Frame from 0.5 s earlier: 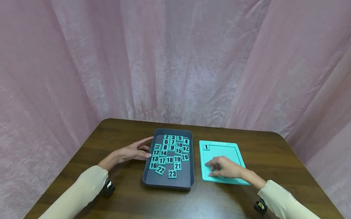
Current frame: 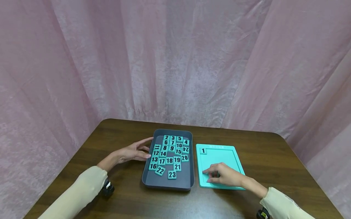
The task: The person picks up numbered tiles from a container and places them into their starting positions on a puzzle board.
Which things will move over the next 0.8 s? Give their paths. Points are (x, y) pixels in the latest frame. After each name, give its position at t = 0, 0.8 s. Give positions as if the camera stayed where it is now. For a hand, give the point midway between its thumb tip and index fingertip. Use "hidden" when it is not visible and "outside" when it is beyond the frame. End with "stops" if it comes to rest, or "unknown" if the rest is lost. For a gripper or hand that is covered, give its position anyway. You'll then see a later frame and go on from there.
right hand: (203, 176) (180, 141)

